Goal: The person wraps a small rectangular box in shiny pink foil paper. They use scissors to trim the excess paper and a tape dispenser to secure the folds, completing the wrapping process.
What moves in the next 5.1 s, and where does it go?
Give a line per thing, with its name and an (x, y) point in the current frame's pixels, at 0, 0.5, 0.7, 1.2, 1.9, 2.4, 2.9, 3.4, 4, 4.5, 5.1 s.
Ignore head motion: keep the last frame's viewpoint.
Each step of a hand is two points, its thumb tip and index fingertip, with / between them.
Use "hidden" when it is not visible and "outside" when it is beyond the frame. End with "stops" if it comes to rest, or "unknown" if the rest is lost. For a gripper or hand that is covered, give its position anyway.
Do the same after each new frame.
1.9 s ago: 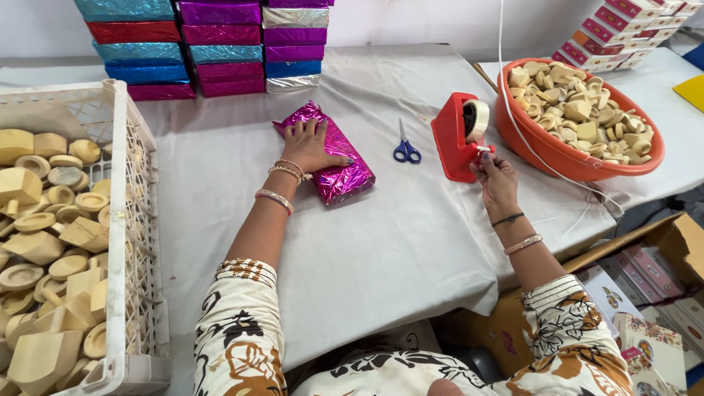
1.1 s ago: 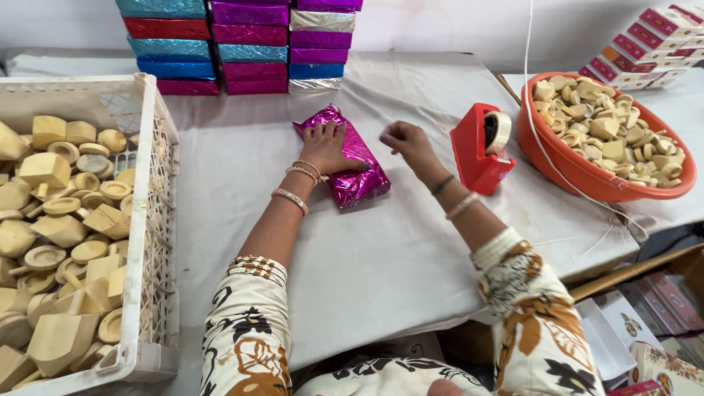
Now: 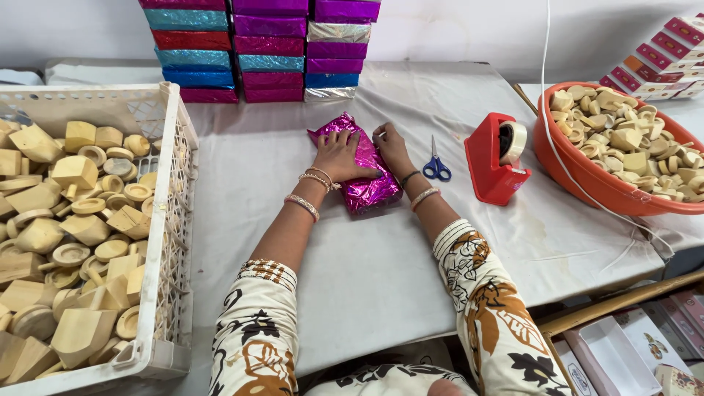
box wrapped in pink foil: (357, 164) (353, 163) (349, 163) (345, 139) (350, 145) (351, 149) (354, 150) (353, 152) (355, 152) (355, 151) (355, 145)
left hand: (378, 177)/(355, 132) (343, 138)/(305, 118) (343, 145)/(300, 123) (341, 114)/(300, 83) (350, 117)/(328, 84) (355, 117)/(332, 85) (358, 118)/(340, 95) (362, 123)/(342, 98) (364, 125)/(344, 99) (368, 127)/(345, 96) (357, 118)/(341, 96)
right hand: (372, 136)/(376, 134) (364, 138)/(363, 143) (357, 141)/(357, 137) (365, 127)/(373, 103) (377, 119)/(371, 107) (388, 104)/(395, 98) (374, 127)/(384, 115) (375, 128)/(382, 114) (384, 125)/(382, 115) (386, 108)/(386, 107) (450, 101)/(456, 99)

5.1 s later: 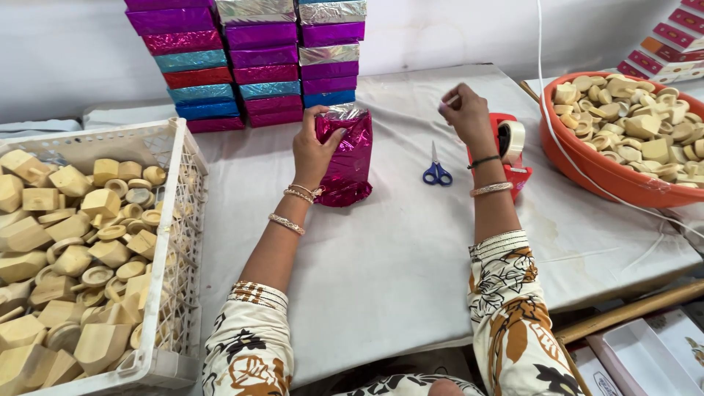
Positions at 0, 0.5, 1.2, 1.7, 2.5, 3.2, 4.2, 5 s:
left hand: (345, 130)/(327, 111) (341, 127)/(326, 112) (342, 126)/(324, 110) (345, 129)/(319, 107) (353, 141)/(316, 104) (344, 132)/(315, 96) stops
right hand: (439, 103)/(444, 100) (480, 139)/(476, 140) (387, 122)/(386, 113) (359, 133)/(365, 113) (364, 114)/(374, 103) (351, 137)/(362, 114) (364, 115)/(372, 104) (350, 121)/(358, 118)

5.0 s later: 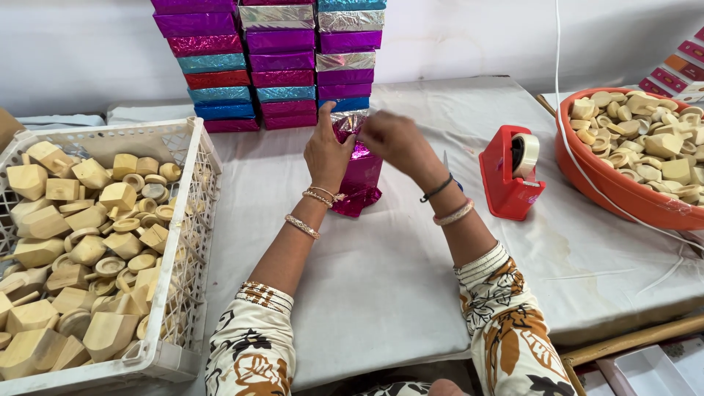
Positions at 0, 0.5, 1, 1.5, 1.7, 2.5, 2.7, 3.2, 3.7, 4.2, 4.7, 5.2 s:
left hand: (354, 135)/(332, 103) (343, 126)/(330, 102) (345, 141)/(326, 112) (337, 115)/(338, 94) (344, 122)/(326, 99) (337, 151)/(317, 150) (334, 150)/(322, 148) (337, 148)/(335, 145) (335, 152)/(342, 146) (339, 157)/(350, 147) (352, 164)/(354, 149) (361, 171)/(357, 148)
right hand: (365, 127)/(373, 124) (363, 158)/(352, 142) (360, 157)/(350, 137) (361, 159)/(347, 140) (360, 160)/(348, 136) (359, 164)/(347, 134) (360, 164)/(344, 140) (364, 161)/(348, 136) (364, 157)/(352, 141) (358, 130)/(360, 127) (359, 130)/(367, 129) (353, 128)/(342, 123)

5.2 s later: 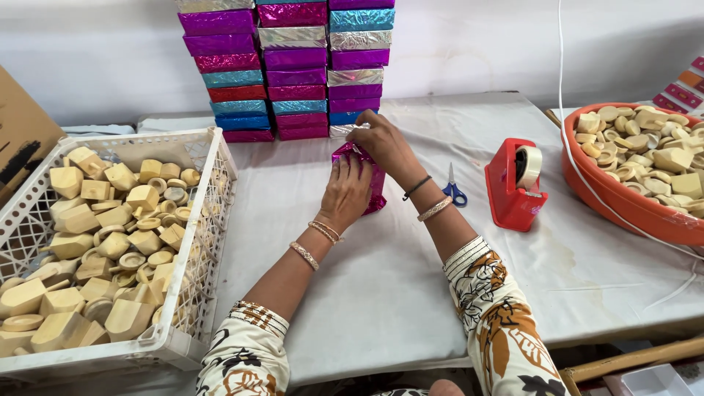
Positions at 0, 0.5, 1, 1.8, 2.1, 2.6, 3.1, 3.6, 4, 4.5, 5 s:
left hand: (366, 181)/(362, 159) (369, 182)/(365, 157) (366, 181)/(363, 153) (370, 174)/(361, 154) (370, 174)/(364, 151) (356, 169)/(352, 160) (353, 169)/(353, 149) (350, 170)/(351, 143) (346, 169)/(345, 149) stops
right hand: (357, 139)/(347, 135) (398, 106)/(396, 98) (374, 152)/(384, 136) (376, 152)/(379, 135) (369, 154)/(374, 136) (371, 157)/(373, 139) (373, 157)/(370, 142) (367, 159)/(361, 145) (367, 162)/(355, 149) (368, 154)/(368, 139) (364, 154)/(366, 144)

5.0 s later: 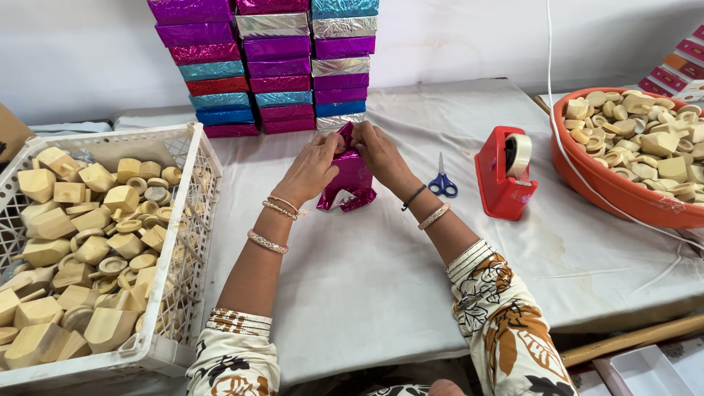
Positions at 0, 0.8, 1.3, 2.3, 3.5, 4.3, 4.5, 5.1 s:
left hand: (335, 165)/(338, 145) (324, 158)/(330, 140) (326, 162)/(339, 134) (338, 161)/(360, 136) (331, 168)/(348, 129) (332, 170)/(345, 131) (331, 171)/(339, 134) (334, 167)/(337, 134)
right hand: (356, 147)/(357, 136) (356, 149)/(351, 135) (357, 151)/(350, 132) (365, 141)/(351, 117) (362, 148)/(359, 143) (363, 150)/(350, 143) (364, 138)/(361, 126) (346, 121)/(346, 121)

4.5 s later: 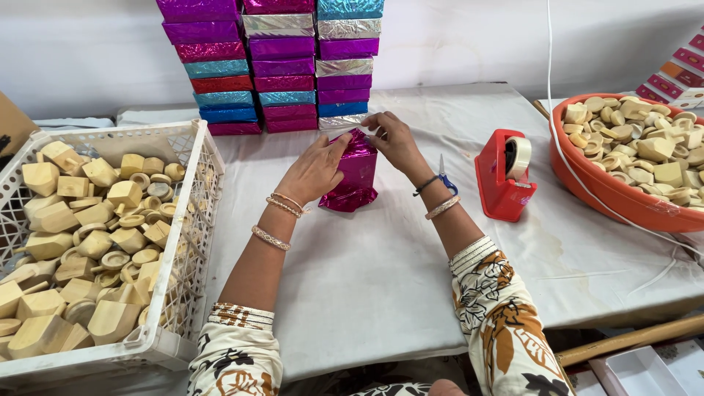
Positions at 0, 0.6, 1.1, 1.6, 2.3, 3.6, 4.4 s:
left hand: (336, 170)/(345, 132) (339, 165)/(343, 132) (340, 165)/(342, 141) (343, 164)/(344, 142) (344, 164)/(345, 141) (339, 153)/(342, 131) (338, 130)/(335, 126)
right hand: (370, 137)/(367, 125) (352, 120)/(352, 120) (356, 135)/(349, 127) (350, 130)/(351, 125) (349, 124)/(352, 120) (359, 134)/(364, 119) (356, 132)/(353, 122)

